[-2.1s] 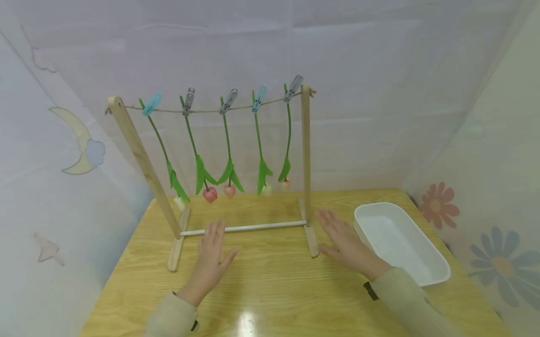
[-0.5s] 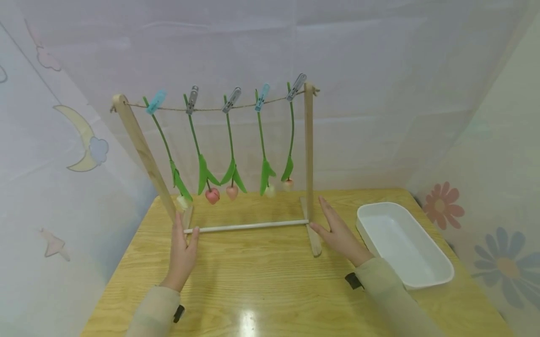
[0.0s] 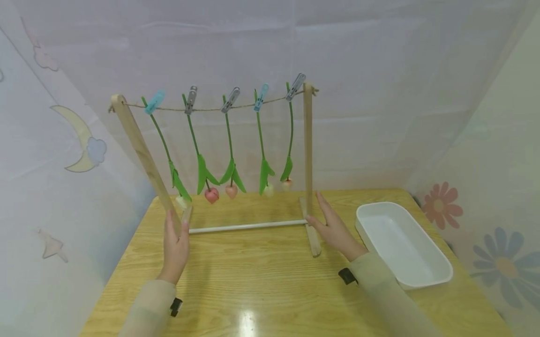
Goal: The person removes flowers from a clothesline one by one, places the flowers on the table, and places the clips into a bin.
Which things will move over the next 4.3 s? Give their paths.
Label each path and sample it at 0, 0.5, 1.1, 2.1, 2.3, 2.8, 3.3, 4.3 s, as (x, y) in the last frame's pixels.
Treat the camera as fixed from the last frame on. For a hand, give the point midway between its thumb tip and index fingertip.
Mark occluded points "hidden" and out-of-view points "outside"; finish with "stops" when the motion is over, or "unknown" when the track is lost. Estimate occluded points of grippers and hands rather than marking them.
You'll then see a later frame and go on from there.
left hand: (181, 216) (174, 210) (164, 205) (153, 190) (152, 188) (147, 183) (155, 177) (161, 179)
right hand: (318, 204) (316, 199) (314, 192) (317, 182) (318, 180) (318, 174) (318, 169) (312, 168)

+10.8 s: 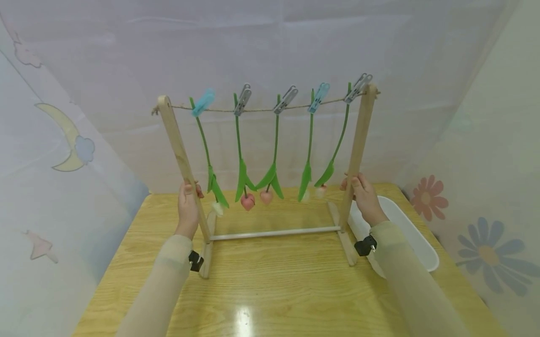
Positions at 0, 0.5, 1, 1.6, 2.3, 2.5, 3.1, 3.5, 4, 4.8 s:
left hand: (197, 182) (197, 183) (198, 184) (197, 184) (198, 182) (198, 182) (198, 183) (189, 184) (181, 181) (180, 164)
right hand: (355, 179) (355, 179) (355, 178) (356, 176) (357, 175) (357, 174) (356, 174) (358, 176) (371, 167) (372, 152)

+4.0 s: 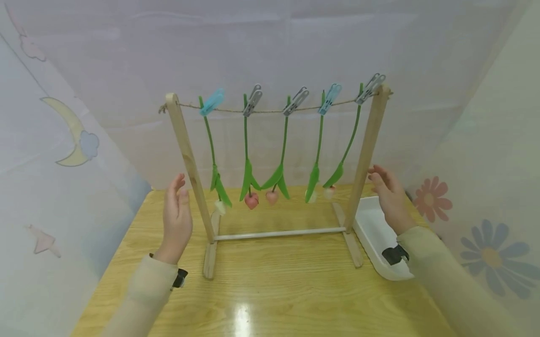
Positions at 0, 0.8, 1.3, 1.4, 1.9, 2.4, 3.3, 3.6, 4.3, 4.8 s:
left hand: (187, 181) (187, 165) (201, 159) (203, 158) (208, 153) (211, 145) (215, 137) (216, 136) (219, 136) (221, 137)
right hand: (378, 169) (383, 155) (365, 145) (359, 144) (319, 141) (278, 136) (236, 109) (224, 98) (220, 88) (215, 95)

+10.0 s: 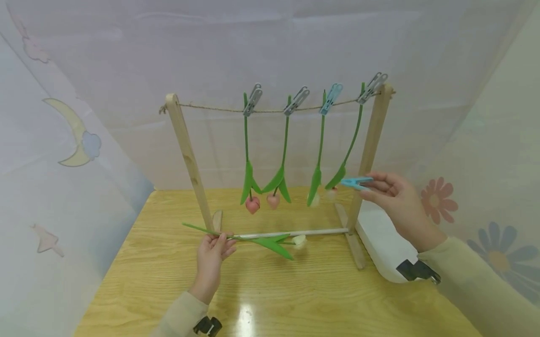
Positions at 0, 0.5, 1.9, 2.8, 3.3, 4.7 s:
white tulip with green stem: (247, 240) (253, 244) (271, 252) (276, 257) stops
blue clothespin: (355, 183) (367, 191) (386, 213) (381, 213) (376, 213) (372, 224)
left hand: (230, 235) (235, 239) (251, 249) (258, 253) stops
right hand: (368, 186) (379, 194) (396, 214) (390, 215) (386, 215) (383, 226)

